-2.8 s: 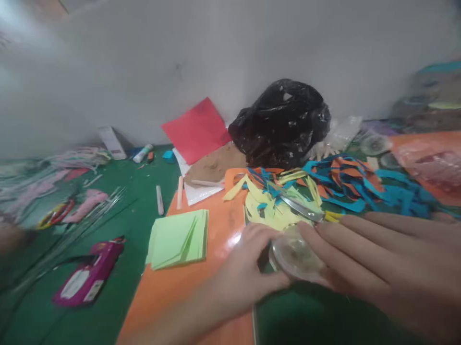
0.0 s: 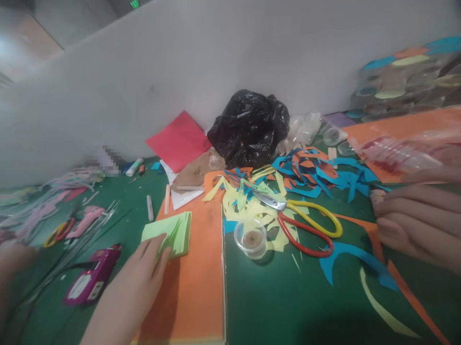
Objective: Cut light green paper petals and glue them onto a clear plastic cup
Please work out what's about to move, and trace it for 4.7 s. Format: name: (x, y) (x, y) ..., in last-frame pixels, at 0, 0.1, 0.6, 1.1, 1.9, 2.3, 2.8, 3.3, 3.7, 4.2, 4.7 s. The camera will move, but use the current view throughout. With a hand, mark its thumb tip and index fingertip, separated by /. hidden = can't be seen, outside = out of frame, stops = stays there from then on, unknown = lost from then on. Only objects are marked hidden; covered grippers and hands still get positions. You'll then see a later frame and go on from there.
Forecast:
folded light green paper sheet: (171, 236) (168, 235) (171, 235) (211, 264) (309, 282) (360, 292) (347, 287) (343, 290) (346, 291) (347, 293) (353, 304)
left hand: (166, 250)/(166, 241) (164, 248)/(169, 242) (167, 243)/(167, 246) (204, 328)/(206, 336) (327, 288)/(303, 253) (325, 288)/(311, 261) (313, 279)/(305, 254) (314, 274)/(311, 261) (310, 272)/(312, 261) (308, 272)/(310, 261) (309, 274)/(317, 264)
right hand: (365, 232)/(379, 231) (369, 230)/(386, 233) (369, 212)/(392, 233) (335, 279)/(330, 265) unknown

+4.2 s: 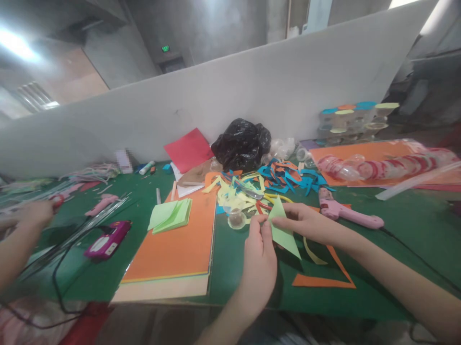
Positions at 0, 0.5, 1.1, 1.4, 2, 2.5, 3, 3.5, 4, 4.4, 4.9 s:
folded light green paper sheet: (283, 229) (284, 232) (288, 236) (291, 237) (291, 238) (294, 240) (297, 263) (272, 238) (274, 234) stops
left hand: (264, 221)/(270, 222) (265, 223)/(273, 223) (271, 226)/(277, 225) (273, 227)/(279, 225) (275, 229)/(276, 227) (276, 224)/(272, 226) (272, 225)/(274, 236) (247, 216)/(253, 230) (244, 219)/(250, 228) (261, 218)/(254, 214) (260, 215)/(251, 211)
right hand: (269, 220)/(267, 224) (275, 212)/(294, 225) (277, 201)/(297, 223) (278, 201)/(296, 215) (275, 212)/(292, 220) (273, 213)/(290, 224) (272, 241)/(295, 245) (279, 239)/(300, 253) (279, 227)/(307, 236) (280, 217)/(296, 242) (280, 230)/(271, 234)

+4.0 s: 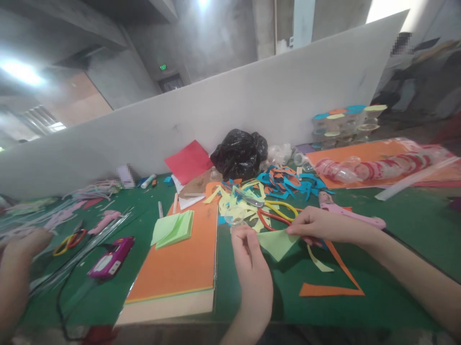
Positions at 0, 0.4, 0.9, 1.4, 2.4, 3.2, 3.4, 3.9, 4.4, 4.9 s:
left hand: (246, 230)/(254, 238) (263, 228)/(257, 223) (262, 225)/(253, 220) (277, 229)/(272, 229) (276, 230)/(272, 226) (278, 236)/(278, 228) (278, 234)/(272, 226) (278, 232)/(273, 227) (279, 233)/(274, 229) (272, 231)/(275, 235)
right hand: (282, 235)/(311, 243) (281, 225)/(300, 250) (282, 239)/(274, 243) (278, 231)/(290, 241) (281, 232)/(287, 244) (277, 229)/(288, 235) (276, 229)/(286, 235) (274, 230)/(283, 235) (274, 232)/(284, 237) (273, 234)/(283, 240)

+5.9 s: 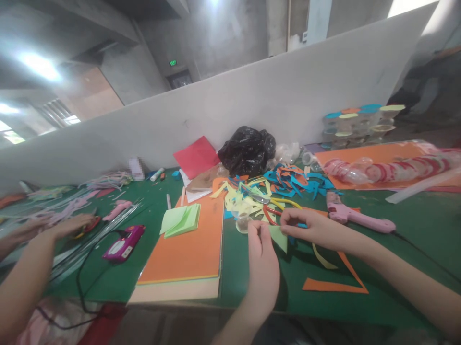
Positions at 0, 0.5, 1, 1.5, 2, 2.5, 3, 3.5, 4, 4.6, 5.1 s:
folded light green paper sheet: (279, 237) (278, 233) (278, 231) (283, 228) (288, 228) (286, 228) (288, 241) (278, 237) (275, 228) stops
left hand: (260, 225)/(268, 232) (260, 224)/(269, 234) (262, 222)/(270, 231) (271, 225)/(276, 236) (280, 230)/(283, 234) (278, 229)/(280, 232) (277, 228)/(281, 230) (263, 224)/(268, 235) (277, 234)/(270, 217) (275, 233)/(270, 217) (276, 237)/(270, 218)
right hand: (278, 227)/(286, 231) (278, 223)/(288, 228) (281, 222)/(289, 228) (281, 215)/(284, 220) (282, 218)/(274, 209) (281, 217)/(277, 216) (281, 226)/(284, 233) (282, 226)/(286, 232) (284, 220)/(290, 229) (283, 228)/(270, 215) (282, 232)/(271, 220)

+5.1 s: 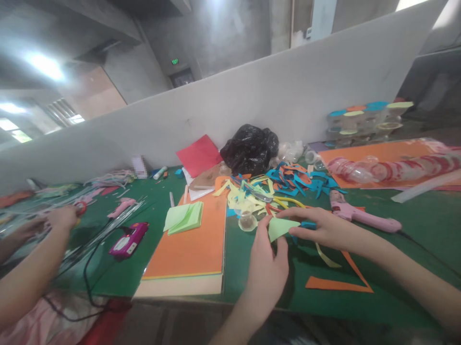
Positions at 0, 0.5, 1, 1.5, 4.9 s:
folded light green paper sheet: (279, 227) (280, 228) (281, 227) (270, 227) (239, 180)
left hand: (280, 234)/(273, 216) (276, 236)/(274, 217) (286, 233)/(278, 220) (262, 226)/(262, 228) (238, 182)/(236, 185)
right hand: (286, 229)/(275, 218) (289, 224)/(278, 218) (288, 221)/(287, 227) (285, 225)/(283, 225) unknown

